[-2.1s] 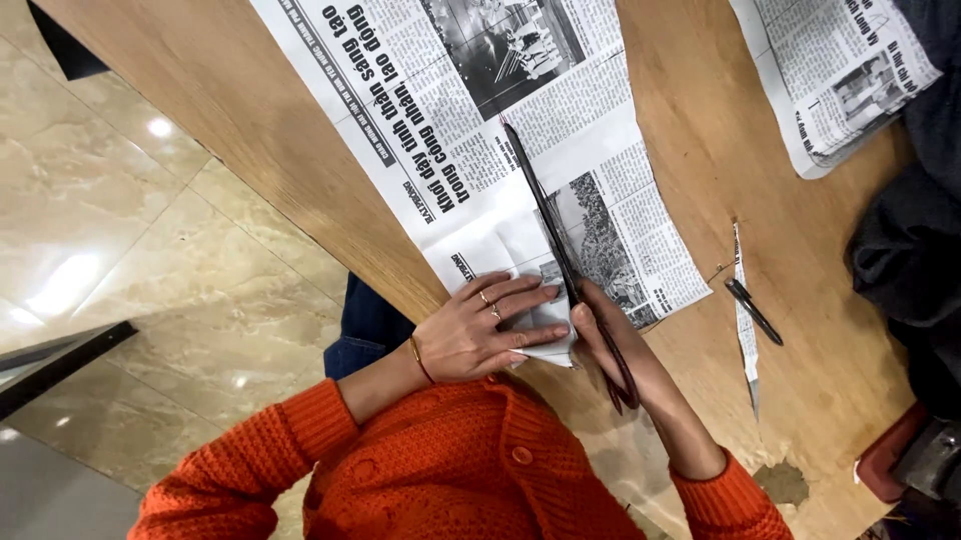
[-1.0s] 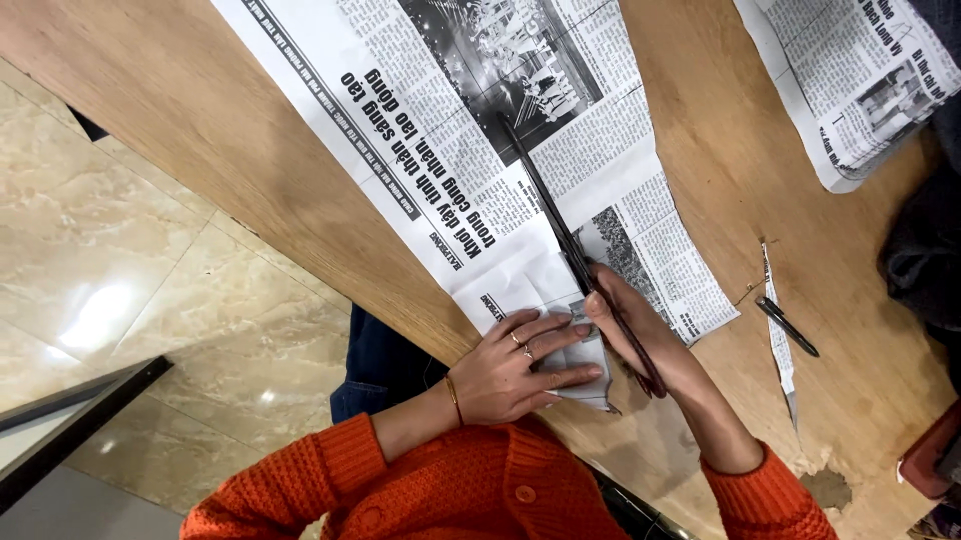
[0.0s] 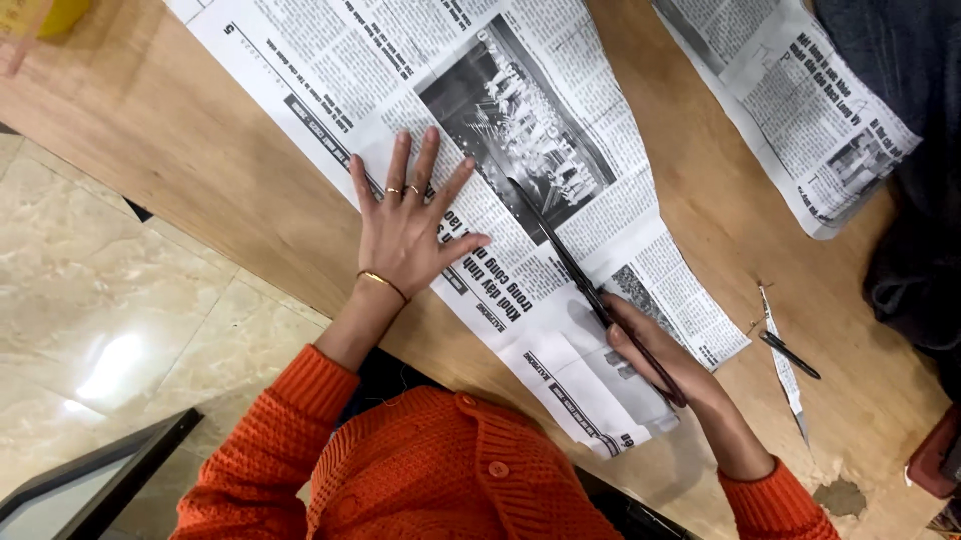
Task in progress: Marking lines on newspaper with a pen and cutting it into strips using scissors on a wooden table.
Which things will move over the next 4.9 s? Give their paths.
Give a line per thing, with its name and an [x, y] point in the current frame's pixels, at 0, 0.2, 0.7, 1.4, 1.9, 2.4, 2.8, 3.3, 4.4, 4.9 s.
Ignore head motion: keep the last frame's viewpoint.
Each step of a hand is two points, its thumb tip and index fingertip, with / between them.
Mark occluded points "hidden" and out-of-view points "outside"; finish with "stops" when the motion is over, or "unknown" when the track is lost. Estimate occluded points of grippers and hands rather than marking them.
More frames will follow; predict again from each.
large scissors with dark red handles: [592, 294] [588, 294] [567, 267] [543, 233] [523, 207] [518, 197] [520, 202] [497, 159] [446, 84] [438, 65]
newspaper piece with bold headline: [432, 225] [430, 218] [413, 207] [416, 210] [409, 204] [404, 197] [410, 196] [413, 197] [412, 189] [417, 189]
left hand: [496, 239]/[478, 157] [490, 231]/[472, 153] [488, 227]/[461, 146] [485, 229]/[452, 145] [485, 231]/[450, 146] [475, 218]/[435, 133] [355, 44]/outside [360, 46]/outside [359, 42]/outside [355, 44]/outside
right hand: [604, 316]/[595, 294] [599, 320]/[589, 300] [579, 286]/[571, 264] [542, 248]/[533, 237] [525, 221]/[516, 224] [515, 211]/[500, 217] [521, 232]/[512, 232] [492, 188]/[492, 208] [433, 106]/[453, 142] [427, 91]/[451, 130]

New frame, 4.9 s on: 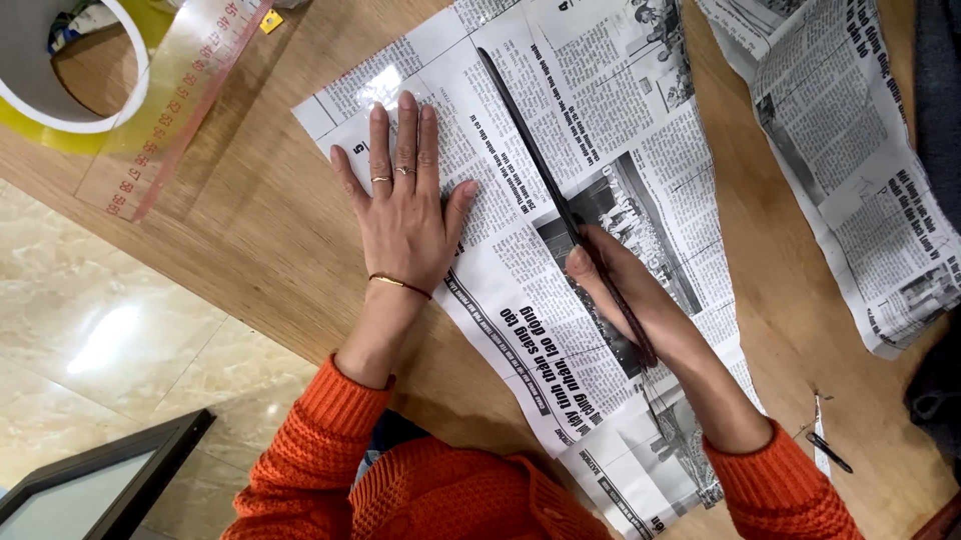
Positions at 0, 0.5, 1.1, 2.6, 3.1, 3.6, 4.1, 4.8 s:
large scissors with dark red handles: [568, 219] [552, 192] [540, 176] [778, 461] [760, 520] outside outside [761, 501]
newspaper piece with bold headline: [503, 293] [500, 294] [500, 293] [465, 286] [508, 315] stops
left hand: [479, 180]/[429, 109] [479, 179]/[426, 108] [480, 179]/[426, 108] [462, 204]/[439, 131] [624, 395]/[663, 377] [675, 418]/[673, 388] [679, 418]/[669, 421] [707, 465]/[690, 457]
right hand: [563, 257]/[567, 273] [547, 223]/[531, 214] [541, 215]/[529, 226] [761, 486]/[734, 454] [735, 537]/[718, 506] outside/[715, 506] outside/[740, 532] [787, 526]/[728, 509]

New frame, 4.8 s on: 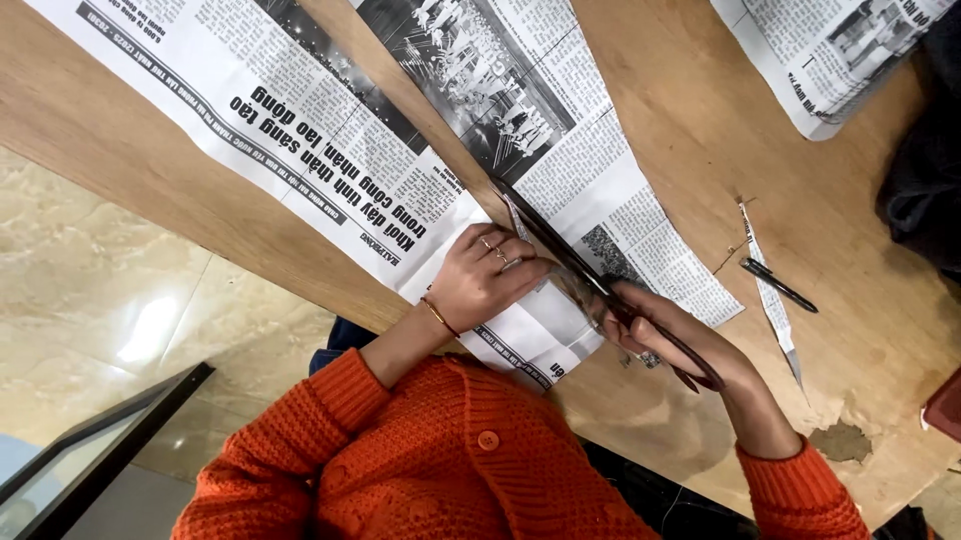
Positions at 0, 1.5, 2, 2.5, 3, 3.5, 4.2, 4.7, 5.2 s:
large scissors with dark red handles: [604, 293] [593, 285] [608, 294] [803, 370] [804, 378] [793, 377] stops
black pen: [778, 285] [778, 285] [778, 285] [778, 285] [778, 285] [778, 285] [769, 380] [521, 304] [507, 306]
newspaper piece with bold headline: [293, 127] [293, 127] [293, 127] [293, 127] [293, 127] [309, 121] [312, 128] [288, 101] [288, 101]
narrow curled gray newspaper scrap: [541, 252] [566, 280] [573, 298] [615, 322] [638, 388] [849, 361] [890, 333] stops
left hand: [548, 267]/[540, 268] [552, 269]/[548, 265] [554, 275]/[549, 268] [584, 295]/[591, 290] [621, 355]/[619, 348] [565, 308]/[608, 295] [502, 316]/[533, 277] [431, 277]/[470, 209] [433, 268]/[472, 203]
right hand: [634, 317]/[602, 332] [602, 313]/[588, 315] [617, 329]/[595, 308] [762, 371]/[792, 383] [753, 398]/[812, 394] [881, 342]/[894, 335] [720, 339]/[726, 336] [509, 273]/[511, 281] [503, 264]/[494, 274]

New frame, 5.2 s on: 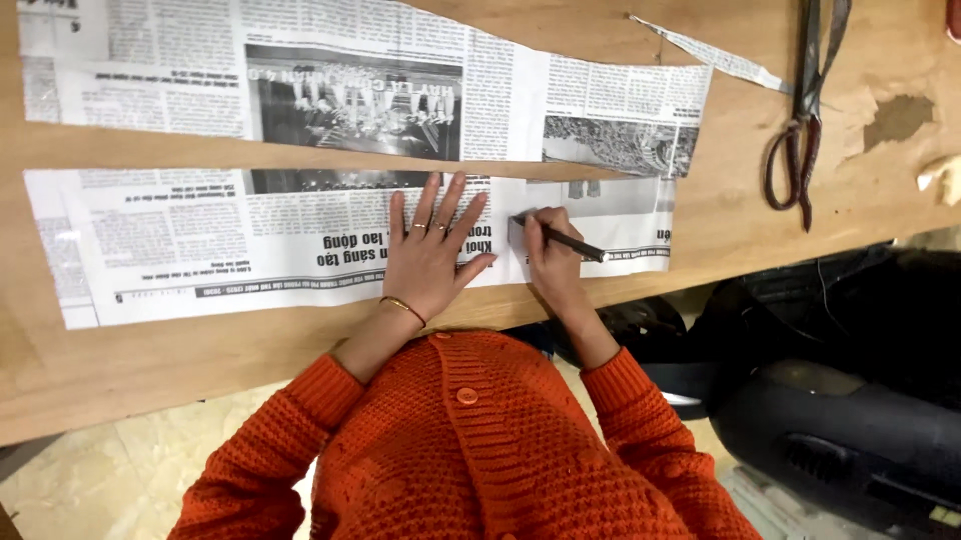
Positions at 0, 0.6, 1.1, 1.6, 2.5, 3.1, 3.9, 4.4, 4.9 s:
black pen: [560, 237] [591, 228] [618, 190] [581, 107] [590, 111] [612, 114] [535, 197] [512, 195] [540, 192]
thin tapered white newspaper scrap: [721, 58] [721, 58] [721, 58] [721, 58] [721, 58] [721, 58] [721, 58] outside [829, 30]
left hand: [496, 255]/[484, 195] [495, 253]/[485, 194] [500, 247]/[489, 190] [519, 157]/[513, 91] [523, 152]/[514, 89] [523, 151]/[518, 88] [532, 164]/[550, 187] [515, 164]/[537, 187] [557, 168]/[566, 173]
right hand: [535, 214]/[534, 225] [562, 210]/[557, 225] [580, 167]/[572, 183] [543, 96]/[550, 120] [554, 91]/[556, 120] [592, 85]/[583, 116] [576, 180]/[555, 195] [812, 39]/[820, 45] [843, 18]/[864, 2]

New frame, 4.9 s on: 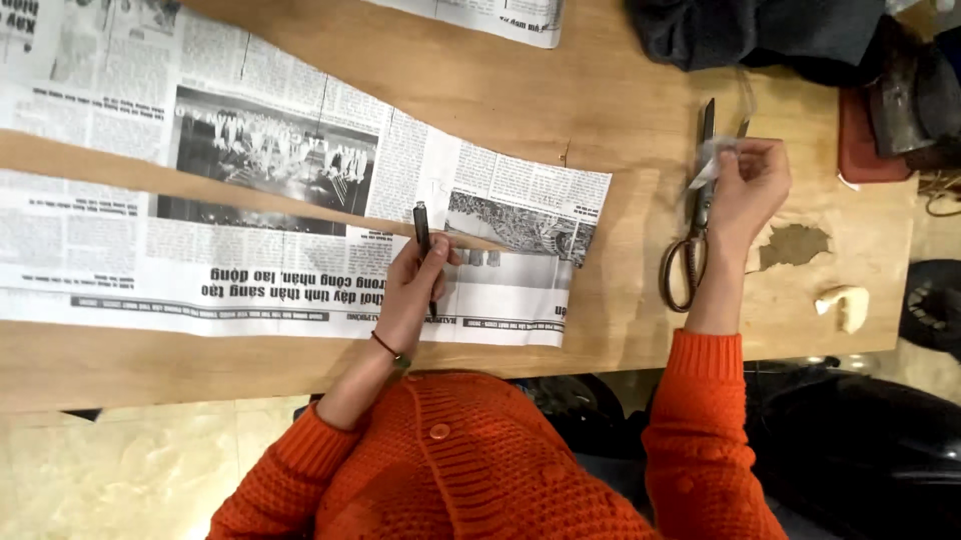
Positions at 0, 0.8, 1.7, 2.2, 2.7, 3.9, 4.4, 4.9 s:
large scissors with dark red handles: [698, 214] [698, 214] [698, 214] [698, 214] [717, 222] hidden hidden hidden
black pen: [426, 258] [485, 276] [473, 289] [529, 310] [617, 290] hidden hidden [557, 236]
thin tapered white newspaper scrap: [710, 162] [492, 236] [479, 248] [539, 271] [608, 255] hidden hidden [586, 219]
narrow curled gray newspaper scrap: [745, 108] [745, 108] [702, 182] [581, 298] [662, 272] hidden hidden [559, 191]
left hand: [441, 239]/[454, 245] [509, 267]/[502, 284] [491, 291]/[491, 305] [552, 306]/[536, 331] [630, 284]/[637, 296] unknown
right hand: [724, 154]/[736, 145] [666, 199]/[675, 188] [749, 163]/[742, 163] [531, 328]/[540, 331] [714, 225]/[703, 214] unknown

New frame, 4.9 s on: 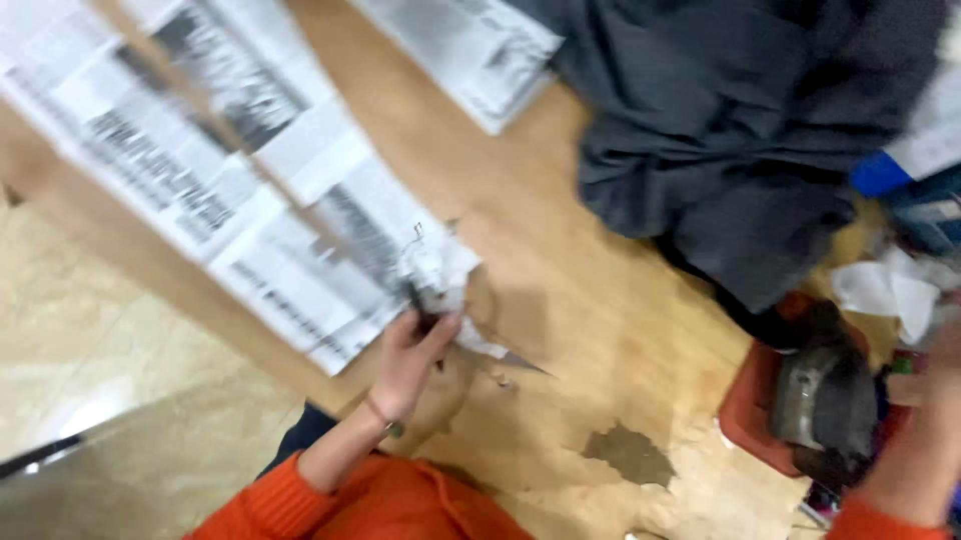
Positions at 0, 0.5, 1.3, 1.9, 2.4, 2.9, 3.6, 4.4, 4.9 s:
black pen: [425, 320] [237, 320] [234, 191] [1, 35] outside outside outside outside hidden
thin tapered white newspaper scrap: [478, 339] [287, 301] [199, 222] [175, 210] hidden hidden hidden hidden hidden
narrow curled gray newspaper scrap: [447, 285] [293, 302] [195, 218] [175, 210] hidden hidden hidden hidden hidden
left hand: [455, 319]/[449, 334] [292, 344]/[291, 347] [182, 205]/[193, 205] [183, 202]/[177, 208] [169, 233]/[177, 238] [24, 103]/[34, 96] outside outside unknown
right hand: [899, 275]/[904, 255] [261, 319]/[260, 297] [266, 198]/[284, 195] [53, 56]/[61, 46] outside outside [128, 6]/[126, 27] outside unknown

